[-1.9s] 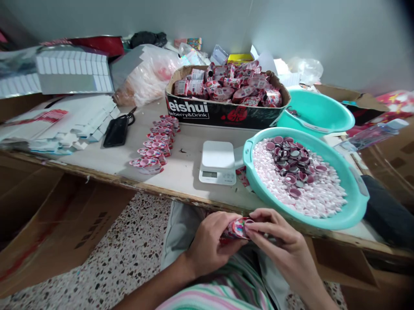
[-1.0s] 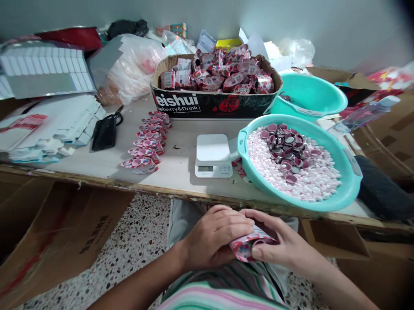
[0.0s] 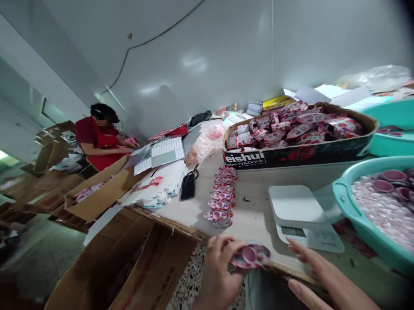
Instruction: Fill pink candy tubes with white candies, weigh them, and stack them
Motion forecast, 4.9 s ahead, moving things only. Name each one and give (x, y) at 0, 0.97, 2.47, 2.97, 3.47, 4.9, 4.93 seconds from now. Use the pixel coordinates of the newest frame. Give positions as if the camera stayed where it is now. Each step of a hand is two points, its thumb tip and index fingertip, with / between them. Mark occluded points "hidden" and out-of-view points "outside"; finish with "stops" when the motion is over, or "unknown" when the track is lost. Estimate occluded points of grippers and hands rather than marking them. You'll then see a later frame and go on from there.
capped pink candy tube: (250, 257) (212, 225) (202, 219) stops
left hand: (249, 263)/(247, 245) (209, 229)/(205, 207) (224, 211)/(215, 201) (187, 189)/(180, 184) (193, 184)/(183, 181) (222, 219)/(191, 213) (224, 218)/(193, 213)

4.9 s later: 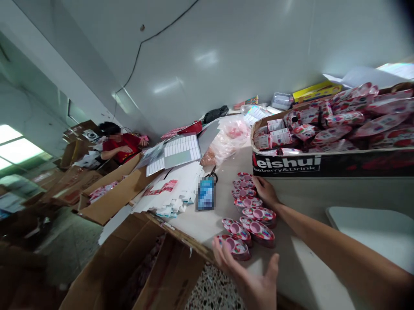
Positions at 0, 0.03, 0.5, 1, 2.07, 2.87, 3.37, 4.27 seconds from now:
capped pink candy tube: (233, 247) (233, 247) (224, 245) (217, 242) (200, 230) (204, 229) (206, 238) (207, 237)
bunch of filled pink candy tubes: (250, 208) (251, 209) (250, 207) (243, 206) (222, 201) (222, 201) (222, 202) (218, 200)
left hand: (265, 253)/(220, 243) (267, 252)/(223, 244) (269, 241)/(235, 224) (254, 234)/(227, 219) (238, 221)/(209, 210) (189, 210)/(196, 204) (195, 218)/(197, 215) (187, 222)/(193, 209)

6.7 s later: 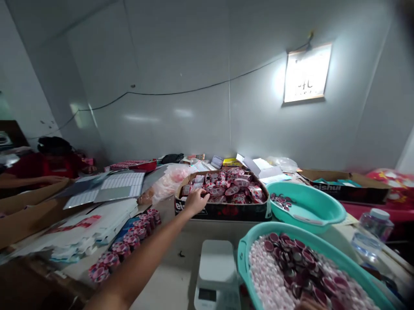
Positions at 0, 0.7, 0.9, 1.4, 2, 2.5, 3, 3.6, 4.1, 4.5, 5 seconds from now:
open pink candy tube: hidden hidden (217, 182) (260, 240) (276, 268) (301, 291) (300, 291) (298, 289) (297, 286) (297, 285) (296, 283)
handful of white candies: hidden hidden hidden hidden (327, 280) (313, 263) (308, 261) (304, 262) (299, 262) (296, 258) hidden
left hand: (208, 195)/(206, 194) (219, 189)/(217, 185) (219, 187)/(215, 182) (277, 261)/(265, 233) (287, 283)/(281, 261) (311, 306)/(303, 282) (312, 306)/(301, 293) (310, 301)/(301, 285) (309, 297)/(301, 287) (309, 296)/(300, 287) (309, 297)/(297, 275)

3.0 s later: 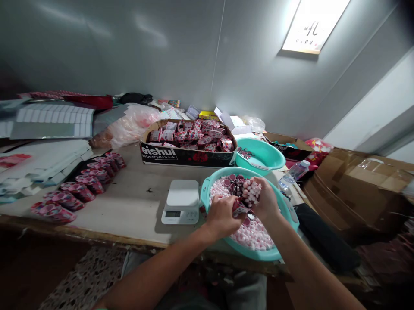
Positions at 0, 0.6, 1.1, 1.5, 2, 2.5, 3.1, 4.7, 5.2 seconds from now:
open pink candy tube: (240, 208) (239, 207) (238, 206) (239, 205) (239, 204) (235, 206) (238, 206) (233, 194) (230, 192)
left hand: (245, 215)/(240, 210) (245, 213)/(241, 205) (245, 211)/(242, 206) (245, 211)/(241, 206) (245, 211)/(241, 200) (242, 213)/(239, 197) (243, 215)/(239, 207) (240, 198)/(236, 186) (234, 198)/(231, 186)
right hand: (253, 179)/(252, 182) (249, 174)/(251, 182) (249, 173)/(251, 184) (247, 172)/(253, 188) (255, 168)/(259, 185) (268, 177)/(269, 191) (248, 186)/(243, 193) (226, 227)/(222, 219) (231, 212)/(239, 225)

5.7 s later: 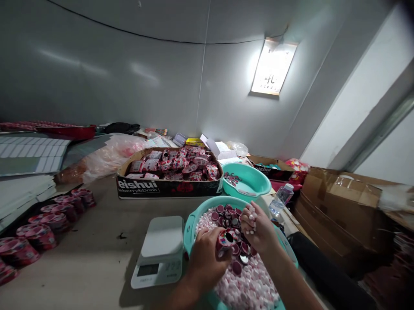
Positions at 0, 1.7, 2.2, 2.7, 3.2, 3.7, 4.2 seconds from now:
left hand: (229, 250)/(228, 233) (228, 242)/(226, 230) (235, 243)/(229, 231) (235, 243)/(228, 227) (235, 252)/(233, 231) (238, 253)/(232, 234) (232, 244)/(224, 227)

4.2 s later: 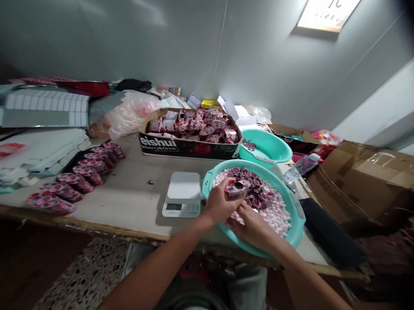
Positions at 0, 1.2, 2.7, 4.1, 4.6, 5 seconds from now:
open pink candy tube: (235, 189) (239, 198) (178, 178) stops
left hand: (246, 196)/(239, 183) (244, 204)/(242, 191) (184, 184)/(179, 173) (138, 213)/(141, 212) (139, 211)/(142, 210) (185, 186)/(174, 173)
right hand: (232, 217)/(227, 209) (245, 195)/(243, 190) (265, 208)/(265, 204) unknown

